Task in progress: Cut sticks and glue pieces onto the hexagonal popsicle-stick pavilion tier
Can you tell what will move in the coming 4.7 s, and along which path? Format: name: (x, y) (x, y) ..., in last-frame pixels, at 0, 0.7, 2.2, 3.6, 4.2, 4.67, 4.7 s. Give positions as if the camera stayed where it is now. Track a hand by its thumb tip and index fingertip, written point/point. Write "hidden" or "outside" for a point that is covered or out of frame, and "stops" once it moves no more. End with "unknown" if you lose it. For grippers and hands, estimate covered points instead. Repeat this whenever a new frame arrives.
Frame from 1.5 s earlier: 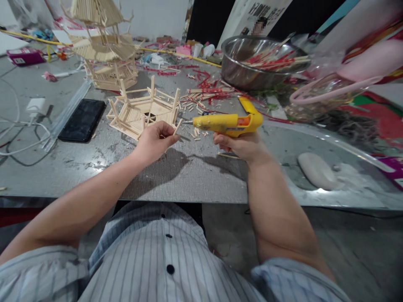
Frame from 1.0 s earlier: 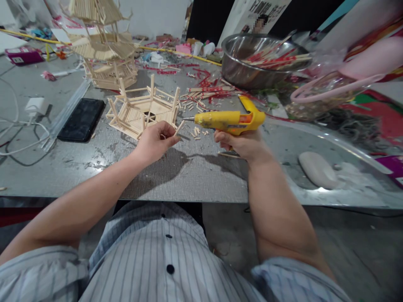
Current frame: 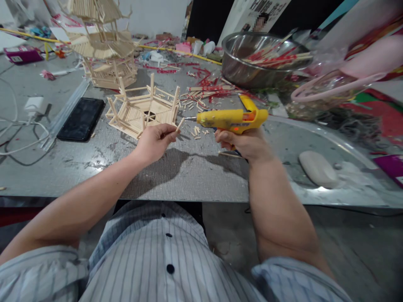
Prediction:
yellow hot glue gun: (236, 119) (235, 119) (233, 122) (228, 127) stops
thin wooden stick: (178, 130) (178, 130) (176, 131) (167, 120) stops
left hand: (176, 135)/(179, 136) (177, 133)/(179, 141) (177, 139)/(172, 138) (170, 113)/(168, 121) stops
right hand: (215, 133)/(222, 137) (213, 132)/(219, 135) (211, 136)/(218, 136) (211, 143)/(214, 142) (209, 146)/(216, 145) stops

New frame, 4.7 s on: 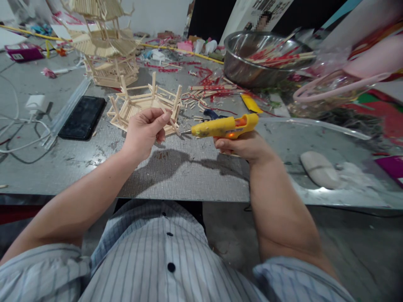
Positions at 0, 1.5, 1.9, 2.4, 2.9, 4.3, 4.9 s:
left hand: (174, 112)/(168, 121) (176, 111)/(162, 122) (176, 112)/(162, 123) (175, 114)/(160, 124) (175, 112)/(163, 124) (175, 112)/(175, 117) (177, 113)/(170, 123)

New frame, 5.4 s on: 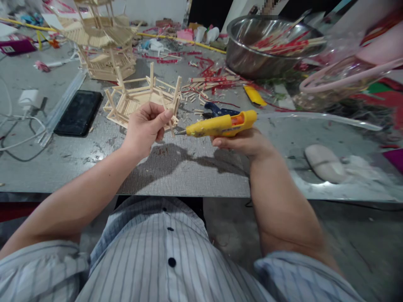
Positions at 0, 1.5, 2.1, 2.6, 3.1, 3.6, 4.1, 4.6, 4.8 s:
yellow hot glue gun: (225, 124) (232, 120) (287, 104) (278, 131) (277, 135) stops
thin wooden stick: (168, 117) (168, 118) (176, 123) (179, 130) (178, 127) (175, 127) (176, 131) (177, 131) (172, 131)
left hand: (175, 107)/(163, 117) (175, 105)/(160, 117) (185, 119)/(178, 127) (188, 127)/(183, 132) (187, 122)/(180, 128) (187, 123)/(182, 129) (182, 120)/(178, 131) (132, 103)/(139, 98) (135, 112)/(145, 104)
right hand: (207, 145)/(211, 140) (216, 135)/(221, 135) (296, 88)/(289, 110) (271, 117)/(294, 130) (174, 132)/(178, 135) (170, 134)/(174, 133) (169, 137)/(179, 139) (176, 133)/(180, 137) (172, 132)/(175, 136)

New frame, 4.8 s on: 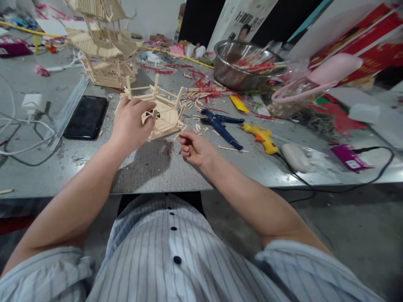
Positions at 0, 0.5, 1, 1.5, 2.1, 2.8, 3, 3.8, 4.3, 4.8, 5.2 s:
thin wooden stick: (180, 133) (171, 132) (168, 133) (171, 130) stops
left hand: (150, 116)/(157, 109) (148, 125)/(158, 115) (147, 129)/(157, 115) (155, 129)/(165, 125) (156, 131)/(158, 131) (155, 131)/(159, 130) (155, 131)/(159, 130) (156, 134)/(159, 130) (157, 138)/(160, 129) (159, 135)/(160, 129) (160, 132)/(158, 128)
right hand: (179, 134)/(184, 137) (173, 131)/(177, 134) (172, 131)/(176, 134) (171, 131)/(176, 134) (171, 130)/(174, 133) (171, 130)/(174, 133) (171, 131)/(173, 134) (170, 131)/(171, 133) stops

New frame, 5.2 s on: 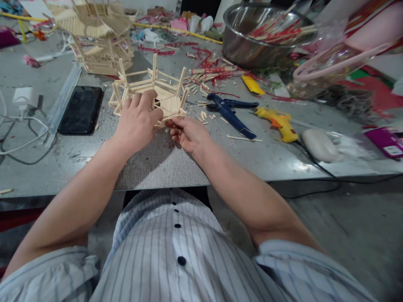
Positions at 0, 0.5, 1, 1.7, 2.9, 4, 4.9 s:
left hand: (159, 123)/(157, 119) (157, 124)/(156, 119) (155, 123)/(156, 119) (155, 124)/(154, 122) (172, 126)/(177, 120) (170, 121)/(176, 118) (168, 121)/(172, 122)
right hand: (171, 119)/(170, 120) (170, 120)/(169, 121) (170, 121)/(168, 122) (169, 120)/(168, 123) (180, 120)/(182, 118) (179, 123)/(172, 118) (178, 123)/(173, 118)

